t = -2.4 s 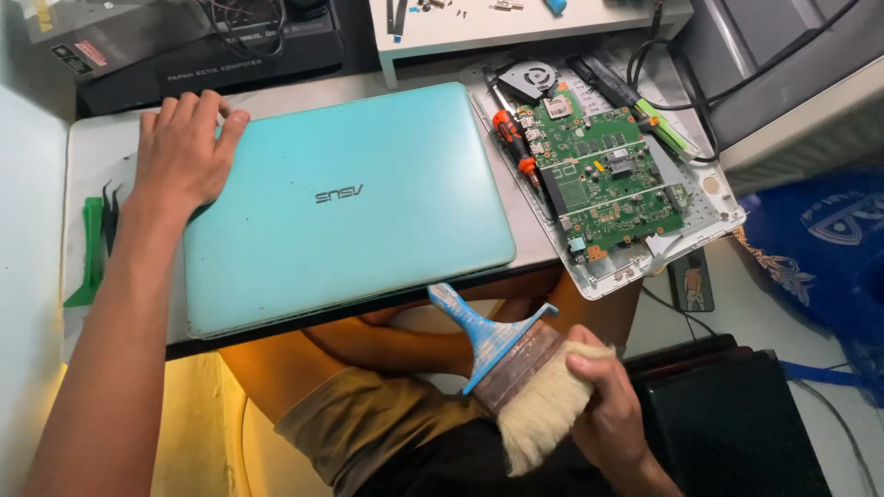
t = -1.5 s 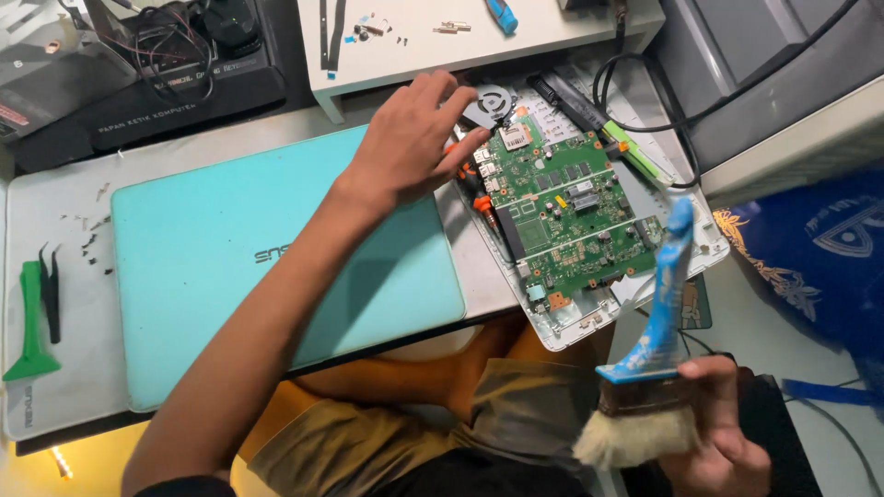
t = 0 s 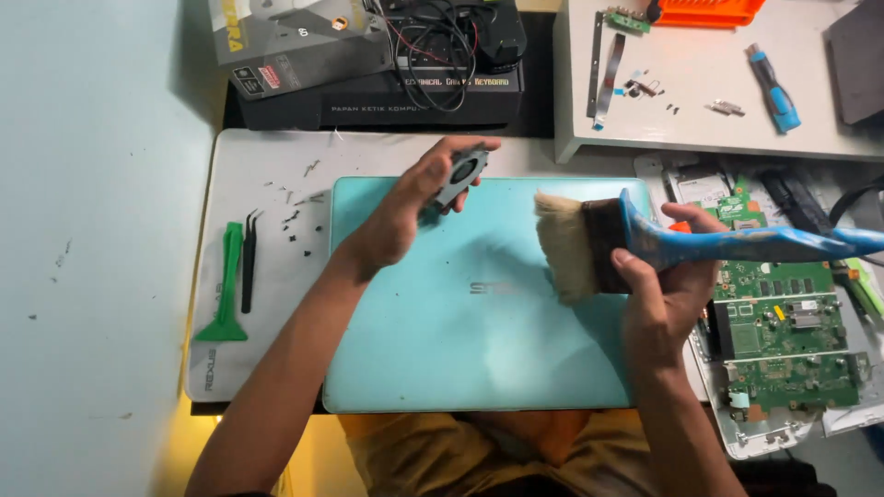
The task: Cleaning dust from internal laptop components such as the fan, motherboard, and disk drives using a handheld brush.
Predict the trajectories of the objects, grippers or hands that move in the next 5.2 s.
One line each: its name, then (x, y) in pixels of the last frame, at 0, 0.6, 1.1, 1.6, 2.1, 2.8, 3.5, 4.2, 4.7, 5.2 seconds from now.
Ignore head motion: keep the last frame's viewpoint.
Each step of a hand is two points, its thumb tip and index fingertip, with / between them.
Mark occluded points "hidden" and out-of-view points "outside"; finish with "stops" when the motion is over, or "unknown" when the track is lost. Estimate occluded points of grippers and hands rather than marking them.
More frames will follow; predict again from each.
blue-handled paint brush: (635, 246) (652, 216) (622, 149) (561, 182) (564, 178) (555, 199) (553, 218) (559, 203) (550, 218) (564, 226)
laptop cooling fan: (460, 174) (500, 177) (469, 148) (478, 160) (469, 166) (473, 179) (477, 177) (479, 183) (472, 178) (463, 174)
left hand: (441, 161)/(496, 148) (505, 226)/(528, 130) (445, 104)/(511, 127) (457, 110)/(507, 147) (444, 108)/(501, 152) (450, 123)/(498, 164) (469, 129)/(484, 182) (468, 126)/(503, 179) (454, 121)/(487, 171) (429, 105)/(492, 163)
right hand: (625, 265)/(670, 208) (629, 232)/(704, 174) (612, 152)/(661, 105) (550, 194)/(574, 166) (556, 186)/(582, 158) (526, 205)/(563, 173) (522, 216)/(542, 170) (520, 196)/(532, 157) (517, 215)/(514, 184) (541, 234)/(548, 186)

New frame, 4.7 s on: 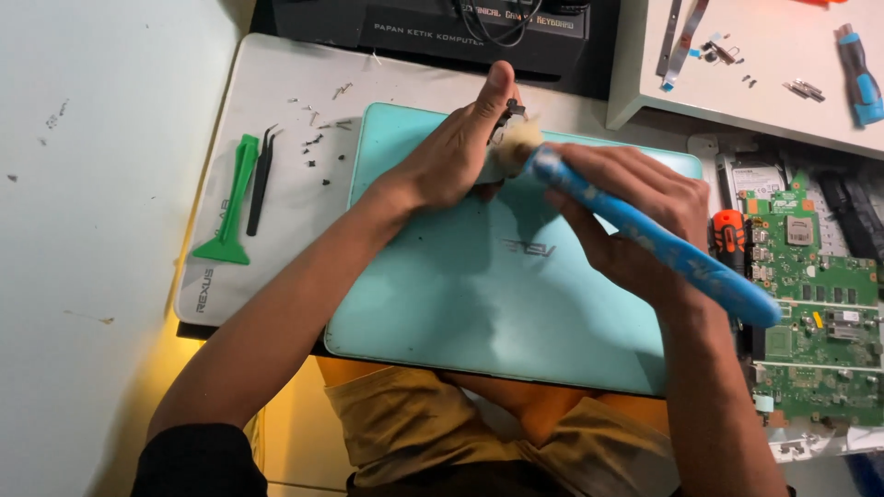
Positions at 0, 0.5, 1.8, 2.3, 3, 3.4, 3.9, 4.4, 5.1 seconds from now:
blue-handled paint brush: (587, 193) (603, 205) (663, 199) (689, 193) (582, 203) (615, 175) (609, 178) (609, 198) (614, 182)
laptop cooling fan: (501, 144) (492, 138) (493, 146) (493, 137) (518, 110) (544, 119) (540, 121) (546, 121) (548, 124)
left hand: (488, 73)/(517, 134) (459, 52)/(524, 125) (449, 57)/(531, 134) (428, 30)/(554, 132) (542, 128)/(548, 88) (537, 136)/(556, 99) (535, 146)/(547, 115) (521, 145)/(550, 106) (520, 150)/(546, 104)
right hand: (548, 187)/(549, 152) (575, 211)/(589, 156) (630, 198)/(668, 139) (657, 195)/(714, 134) (548, 179)/(555, 130) (580, 166)/(603, 107) (577, 164)/(579, 112) (558, 190)/(546, 144) (573, 190)/(578, 140)

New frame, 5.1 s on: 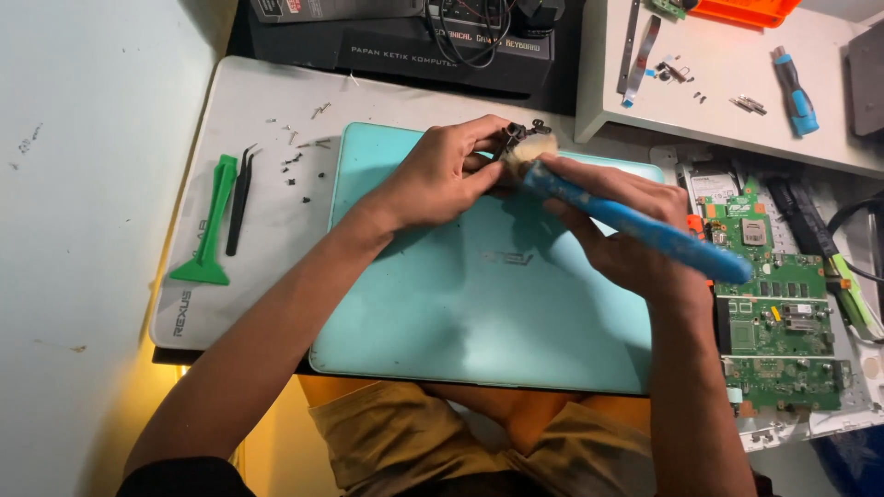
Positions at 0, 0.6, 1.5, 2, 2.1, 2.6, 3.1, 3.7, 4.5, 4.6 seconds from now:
blue-handled paint brush: (587, 200) (593, 202) (584, 197) (583, 205) (598, 187) (698, 167) (657, 198) (573, 220) (543, 234) (549, 206)
laptop cooling fan: (524, 149) (522, 139) (514, 153) (520, 153) (522, 151) (528, 151) (517, 147) (507, 133) (500, 146) (498, 139)
left hand: (499, 173)/(520, 131) (506, 163)/(514, 114) (501, 178)/(530, 137) (501, 176)/(528, 138) (503, 175)/(526, 138) (512, 166)/(535, 131) (507, 157)/(521, 115) (490, 151)/(507, 110) (483, 148)/(504, 109) (483, 146)/(502, 104)
right hand: (550, 208)/(552, 163) (559, 199)/(559, 152) (551, 197)/(555, 150) (545, 201)/(550, 159) (564, 188)/(573, 147) (667, 135)/(712, 103) (631, 196)/(679, 143) (538, 197)/(547, 160) (517, 215)/(507, 186) (541, 191)/(531, 163)

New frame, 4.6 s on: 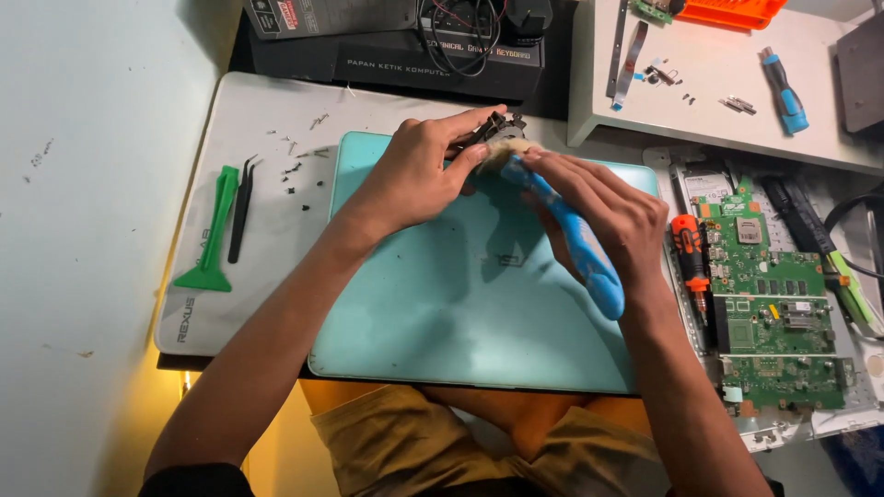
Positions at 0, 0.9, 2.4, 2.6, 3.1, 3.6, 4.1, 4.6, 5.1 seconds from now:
blue-handled paint brush: (546, 204) (595, 181) (542, 173) (537, 165) (638, 144) (629, 153) (575, 183) (580, 158) (656, 155)
laptop cooling fan: (495, 141) (487, 135) (494, 147) (493, 139) (489, 147) (500, 173) (493, 169) (499, 170) (503, 174)
left hand: (479, 147)/(497, 106) (475, 143)/(480, 106) (481, 157)/(502, 109) (478, 152)/(495, 105) (488, 164)/(498, 142) (485, 203)/(477, 189) (481, 197)/(512, 145) (482, 200)/(511, 134) (477, 198)/(511, 135)
right hand: (537, 190)/(527, 162) (621, 212)/(590, 134) (531, 176)/(542, 142) (532, 176)/(548, 144) (629, 149)/(671, 121) (599, 171)/(619, 141) (566, 205)/(573, 167) (570, 161)/(585, 142) (617, 166)/(650, 130)

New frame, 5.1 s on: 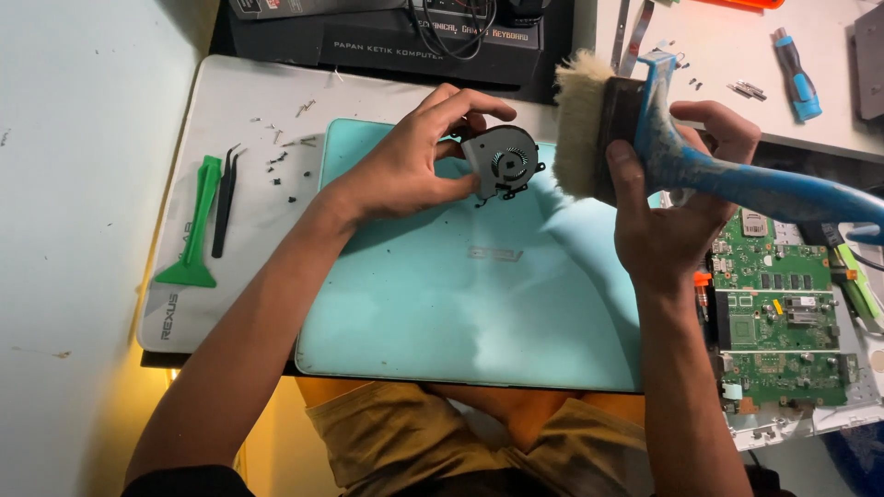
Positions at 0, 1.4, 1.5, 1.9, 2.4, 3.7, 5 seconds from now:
blue-handled paint brush: (663, 145) (523, 248) stops
laptop cooling fan: (501, 162) (532, 182) (533, 185) (529, 194) (541, 200) (523, 227) (513, 226)
left hand: (474, 186)/(509, 119) (516, 205)/(529, 138) (515, 209)/(529, 133) (514, 213)/(526, 136) (507, 204)/(528, 157) (517, 226)/(521, 194) (505, 218)/(518, 185)
right hand: (622, 153)/(658, 114) (559, 216)/(595, 229) (567, 214)/(603, 222) (569, 211)/(563, 177) (571, 194)/(545, 183) (566, 231)/(532, 203) (510, 241)/(519, 209)

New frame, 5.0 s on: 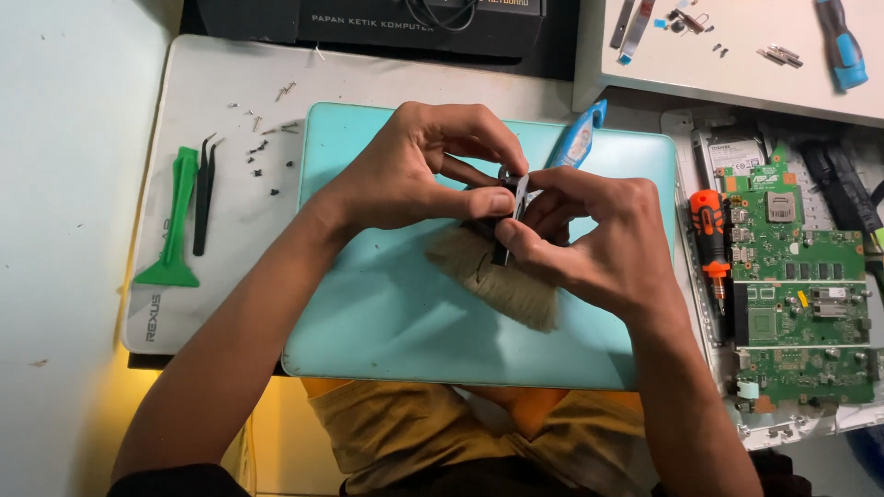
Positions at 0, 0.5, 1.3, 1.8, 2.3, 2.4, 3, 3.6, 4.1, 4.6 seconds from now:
laptop cooling fan: (511, 217) (503, 202) (510, 202) (509, 209) (509, 213) (513, 210) (526, 147) (531, 150) (528, 157) (546, 206)
left hand: (502, 210)/(516, 173) (477, 171)/(504, 149) (463, 180)/(491, 142) (462, 188)/(487, 150) (460, 199)/(485, 155) (465, 197)/(486, 154) (513, 154)/(484, 127) (500, 145)/(505, 134) (511, 164)/(502, 142) (522, 211)/(516, 189)
right hand: (507, 233)/(517, 197) (517, 227)/(529, 214) (581, 189)/(563, 220) (580, 198)/(564, 221) (573, 202)/(557, 217) (560, 214)/(553, 205) (544, 191)/(554, 161) (538, 188)/(562, 161) (530, 197)/(556, 182) (537, 239)/(551, 165)

